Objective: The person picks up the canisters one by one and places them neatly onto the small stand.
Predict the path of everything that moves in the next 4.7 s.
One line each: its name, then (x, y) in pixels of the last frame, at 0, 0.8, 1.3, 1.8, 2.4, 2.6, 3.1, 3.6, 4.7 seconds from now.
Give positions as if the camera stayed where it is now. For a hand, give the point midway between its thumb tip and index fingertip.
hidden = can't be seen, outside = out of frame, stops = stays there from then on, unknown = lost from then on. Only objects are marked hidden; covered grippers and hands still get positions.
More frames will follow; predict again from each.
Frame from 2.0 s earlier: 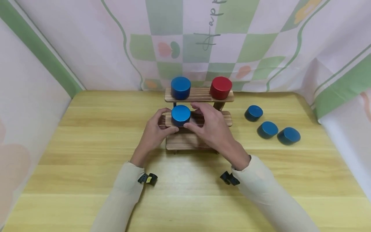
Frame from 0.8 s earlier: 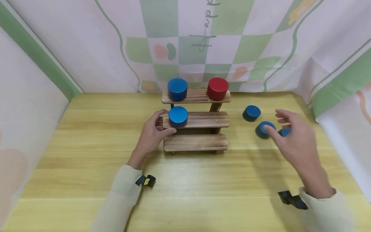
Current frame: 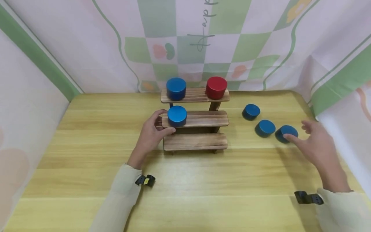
blue round metal canister: (286, 134) (286, 133) (287, 133) (292, 131) (285, 124) (278, 122) (262, 118) (246, 116) (218, 114)
right hand: (303, 128) (296, 131) (296, 132) (299, 130) (292, 122) (286, 121) (269, 118) (254, 116) (227, 114)

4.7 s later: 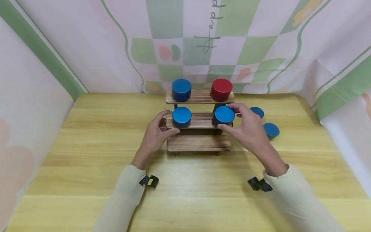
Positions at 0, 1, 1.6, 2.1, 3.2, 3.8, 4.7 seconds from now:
right hand: (232, 116) (230, 116) (239, 115) (254, 114) (283, 123) (279, 126) (276, 130)

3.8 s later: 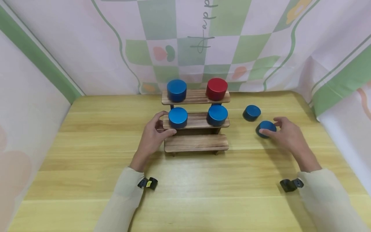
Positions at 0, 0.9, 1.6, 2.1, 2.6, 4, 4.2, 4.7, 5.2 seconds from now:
blue round metal canister: (266, 129) (266, 129) (268, 130) (266, 130) (265, 130) (248, 137) (237, 139) (205, 137) (186, 140)
left hand: (180, 121) (180, 121) (180, 121) (180, 121) (177, 124) (181, 144) stops
right hand: (276, 124) (273, 128) (275, 128) (273, 128) (272, 128) (254, 136) (244, 138) (213, 137) (194, 140)

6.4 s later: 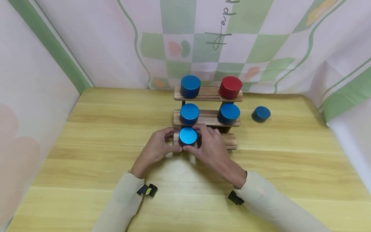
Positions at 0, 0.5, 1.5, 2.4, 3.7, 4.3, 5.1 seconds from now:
blue round metal canister: (261, 114) (261, 114) (261, 114) (261, 114) (262, 114) (268, 115) (266, 117)
right hand: (196, 137) (200, 138) (264, 122) (274, 113) (270, 113) (276, 113) (272, 116)

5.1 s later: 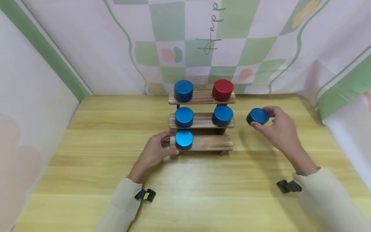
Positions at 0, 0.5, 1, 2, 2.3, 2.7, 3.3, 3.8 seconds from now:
blue round metal canister: (258, 117) (249, 126) (241, 134) (225, 139) stops
right hand: (266, 115) (257, 126) (249, 133) (232, 138) stops

